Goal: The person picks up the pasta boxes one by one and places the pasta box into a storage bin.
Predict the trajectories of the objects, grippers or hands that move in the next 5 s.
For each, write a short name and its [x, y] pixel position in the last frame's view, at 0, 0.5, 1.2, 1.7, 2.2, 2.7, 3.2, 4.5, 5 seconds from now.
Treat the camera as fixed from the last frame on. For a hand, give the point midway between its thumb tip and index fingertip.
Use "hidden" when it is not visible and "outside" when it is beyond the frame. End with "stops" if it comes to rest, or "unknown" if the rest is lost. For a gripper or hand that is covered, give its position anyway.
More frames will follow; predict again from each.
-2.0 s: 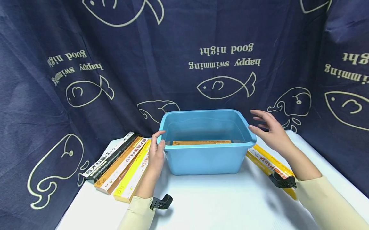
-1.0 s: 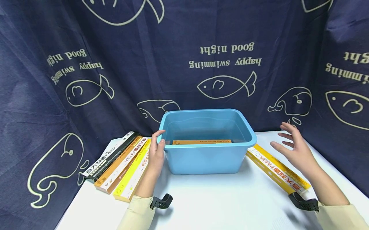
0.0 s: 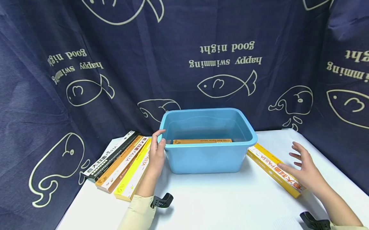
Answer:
yellow pasta box: [275, 168] [275, 168] [275, 168] [275, 167] [275, 166] [276, 165] [278, 162] [282, 153] [283, 151]
right hand: [288, 154] [290, 163] [289, 174] [289, 177] [290, 176] [292, 174] [294, 171] [303, 155] [304, 150]

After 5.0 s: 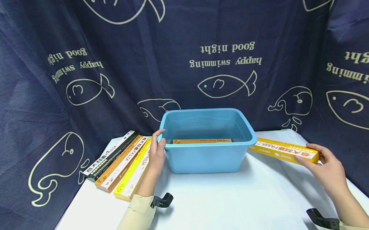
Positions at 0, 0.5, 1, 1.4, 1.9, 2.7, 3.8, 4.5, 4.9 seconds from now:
yellow pasta box: [283, 151] [283, 150] [284, 149] [285, 148] [286, 146] [289, 135] [290, 119] [285, 114] [274, 113]
right hand: [304, 151] [305, 149] [307, 147] [308, 144] [311, 142] [316, 132] [329, 117] [327, 112] [314, 111]

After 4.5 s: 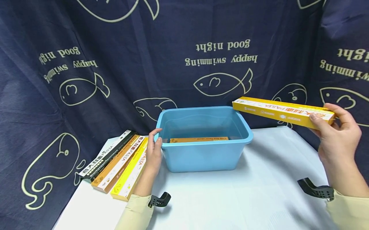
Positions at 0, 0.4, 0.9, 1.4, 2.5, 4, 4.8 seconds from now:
yellow pasta box: [281, 112] [270, 111] [259, 111] [245, 116] [219, 126] [212, 132] [209, 133]
right hand: [321, 109] [308, 108] [294, 107] [278, 108] [248, 113] [227, 120] [222, 122]

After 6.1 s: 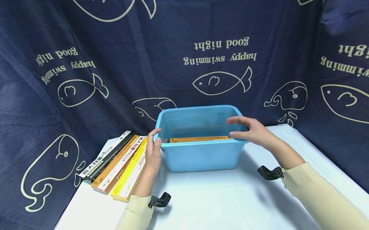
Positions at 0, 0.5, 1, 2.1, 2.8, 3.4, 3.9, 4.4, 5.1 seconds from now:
yellow pasta box: [131, 170] [131, 170] [131, 170] [131, 170] [131, 170] [131, 170] [131, 170] [131, 170] [140, 169]
left hand: [160, 134] [160, 134] [160, 134] [160, 134] [160, 133] [146, 139] [138, 152] [130, 169] [129, 182]
right hand: [229, 128] [233, 125] [237, 122] [243, 124] stops

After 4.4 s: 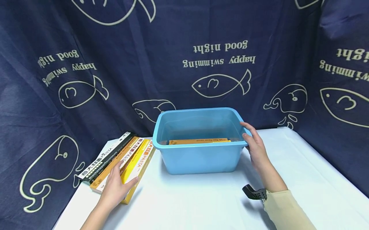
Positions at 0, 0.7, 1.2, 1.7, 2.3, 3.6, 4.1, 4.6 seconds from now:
yellow pasta box: [135, 169] [135, 170] [135, 170] [136, 167] [133, 165] [133, 158] [133, 156] [131, 149]
left hand: [129, 170] [128, 184] [124, 185] [122, 183] [119, 177] [113, 165] [113, 162] [107, 158]

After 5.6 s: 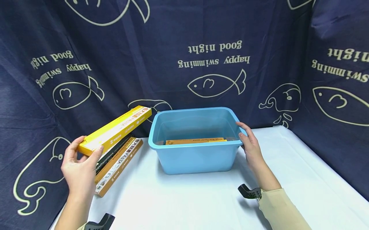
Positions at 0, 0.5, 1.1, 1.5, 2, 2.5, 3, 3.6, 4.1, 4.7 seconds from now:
yellow pasta box: [116, 131] [124, 127] [140, 123] [154, 121] [161, 120] [167, 117] [173, 117] [180, 120] [185, 122] [189, 125]
left hand: [93, 143] [97, 140] [111, 134] [123, 128] [129, 122] [136, 116] [145, 112] [155, 111] [163, 111] [169, 112]

